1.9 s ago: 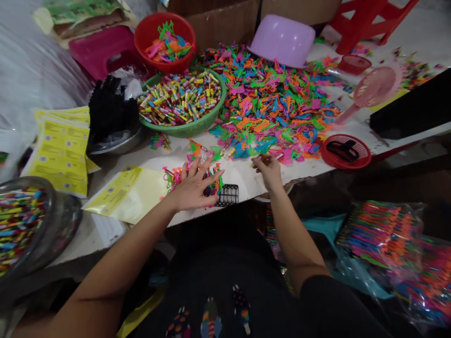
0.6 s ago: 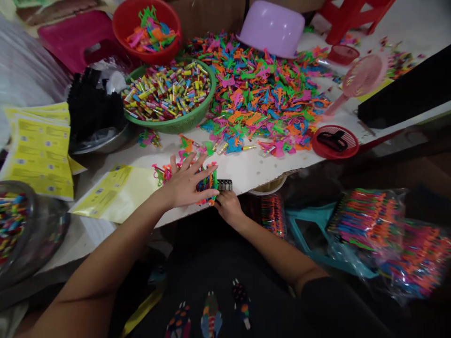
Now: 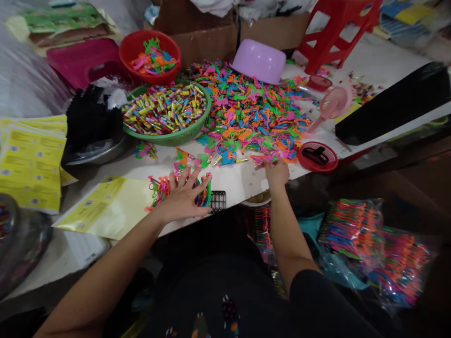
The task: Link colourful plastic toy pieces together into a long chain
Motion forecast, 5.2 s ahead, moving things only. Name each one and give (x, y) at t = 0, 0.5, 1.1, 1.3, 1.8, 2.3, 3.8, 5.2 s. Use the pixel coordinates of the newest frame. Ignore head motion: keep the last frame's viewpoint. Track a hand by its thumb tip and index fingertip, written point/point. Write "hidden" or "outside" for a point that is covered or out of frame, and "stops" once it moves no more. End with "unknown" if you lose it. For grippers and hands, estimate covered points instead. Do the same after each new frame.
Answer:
chain of colourful toys on black rack: (185, 192) (184, 190) (187, 191) (187, 192) (186, 191) (185, 193) (178, 199) (177, 202)
pink and green toy piece: (263, 161) (258, 151) (213, 187) (213, 189) hidden hidden hidden hidden
blue and green toy piece: hidden hidden (229, 154) (229, 154) (229, 161) (217, 200) hidden hidden
left hand: (209, 208)/(211, 176) (208, 209)/(211, 177) (208, 207)/(213, 177) (209, 205)/(216, 181) (209, 206)/(215, 181) (208, 205)/(215, 183) (205, 221)/(212, 207) (204, 221)/(211, 189)
right hand: (264, 157)/(271, 160) (250, 160)/(248, 162) (215, 192)/(211, 191) (214, 192)/(211, 192) (241, 167)/(240, 166) (215, 211)/(213, 210) (223, 175)/(228, 169) (216, 169)/(208, 166)

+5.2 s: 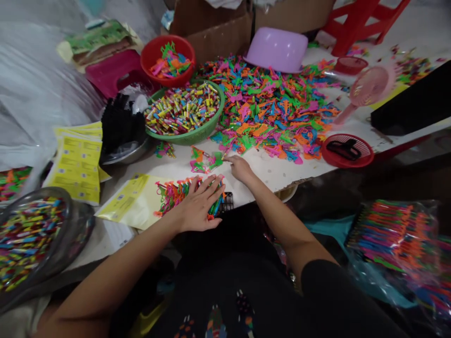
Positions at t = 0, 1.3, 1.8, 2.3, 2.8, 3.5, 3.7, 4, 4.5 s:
green and magenta toy piece: (216, 160) (229, 218) (231, 211) (224, 207) (221, 203) hidden hidden hidden hidden
orange and green toy piece: (198, 154) (198, 154) (198, 154) (198, 154) (198, 154) (198, 154) (198, 154) (201, 156) (232, 186)
right hand: (230, 167)/(221, 164) (223, 213)/(223, 209) (221, 217)/(225, 215) (222, 212)/(224, 213) (224, 208)/(222, 203) (244, 165)/(238, 161) (220, 161)/(218, 160) (213, 153)/(214, 153) (226, 192)/(225, 190)

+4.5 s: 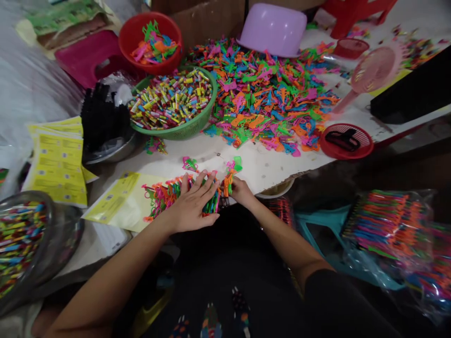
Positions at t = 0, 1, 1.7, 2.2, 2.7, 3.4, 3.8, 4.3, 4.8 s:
chain of colourful toys on black rack: (189, 197) (188, 197) (185, 204) (182, 204) (182, 204) (182, 204) (183, 201) stops
bright green and orange toy piece: hidden hidden hidden hidden (235, 106) (225, 145) (237, 195) (225, 203) (218, 198)
left hand: (215, 214)/(222, 182) (215, 216)/(222, 185) (217, 226)/(218, 190) (161, 151)/(164, 142) (170, 149)/(176, 133) (210, 178)/(219, 189) (220, 207)/(225, 196) (215, 206)/(221, 190) (215, 207)/(221, 189)
right hand: (222, 189)/(221, 187) (223, 187)/(219, 189) (192, 167)/(190, 160) (232, 141)/(225, 136) (241, 111)/(241, 111) (218, 181)/(208, 172) (230, 206)/(230, 202) (222, 213)/(221, 212) (218, 211)/(217, 210)

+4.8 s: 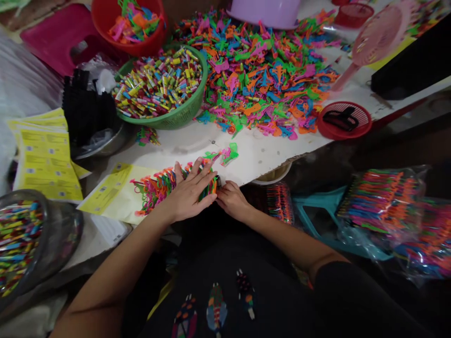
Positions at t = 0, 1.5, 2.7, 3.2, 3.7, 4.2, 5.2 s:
chain of colourful toys on black rack: (178, 190) (162, 178) (159, 179) (165, 179) stops
pink plastic toy piece: hidden (250, 107) (211, 167) (204, 177) (202, 173) hidden hidden
pink and orange toy piece: hidden hidden hidden hidden hidden (272, 132) (238, 175)
left hand: (212, 194)/(217, 176) (188, 196)/(190, 178) (198, 181)/(196, 166) (191, 194)/(199, 174) (190, 194)/(203, 176) (192, 183)/(201, 172) (192, 185)/(200, 164)
right hand: (215, 199)/(215, 198) (244, 104)/(250, 105) (211, 176)/(209, 175) (207, 181)/(206, 182) (208, 173)/(206, 171) (290, 123)/(287, 121) (223, 184)/(226, 183)

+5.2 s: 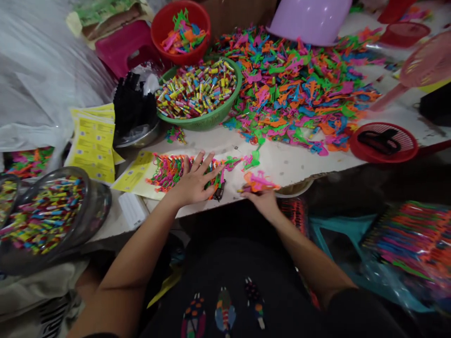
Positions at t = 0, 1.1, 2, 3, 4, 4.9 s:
chain of colourful toys on black rack: (187, 177) (187, 175) (201, 193) (191, 190) (189, 187) (192, 189)
pink and orange toy piece: (259, 183) (221, 182) hidden hidden hidden hidden
left hand: (214, 185)/(225, 167) (220, 192)/(226, 167) (180, 197)/(184, 190) (160, 157)/(168, 160) (168, 169)/(160, 160) (168, 167)/(165, 162)
right hand: (243, 189)/(245, 189) (214, 200)/(214, 196) (235, 199)/(226, 203) (192, 147)/(191, 151) (196, 152)/(194, 153) (197, 150)/(196, 155)

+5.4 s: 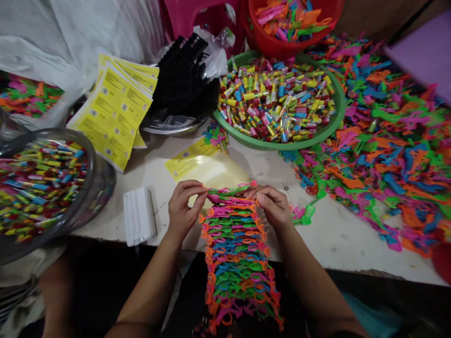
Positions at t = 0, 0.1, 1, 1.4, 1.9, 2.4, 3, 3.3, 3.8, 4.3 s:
chain of colourful toys on black rack: (238, 258) (238, 258) (239, 257) (239, 276) (240, 274) (238, 273) (240, 273) (239, 267) (237, 243) (236, 240)
left hand: (205, 195)/(207, 190) (205, 195)/(207, 190) (195, 189)/(222, 187) (214, 225)/(218, 210) (211, 216)/(213, 212) (209, 211)/(210, 209) (183, 209)/(194, 182) (178, 209)/(192, 183) (171, 138)/(173, 133) (177, 114)/(175, 115)
right hand: (260, 196)/(254, 200) (260, 196)/(255, 201) (265, 188)/(243, 188) (258, 214)/(253, 205) (259, 216)/(253, 215) (259, 221)/(253, 221) (286, 203)/(262, 177) (289, 201)/(279, 185) (250, 221)/(246, 208) (253, 219)/(248, 208)

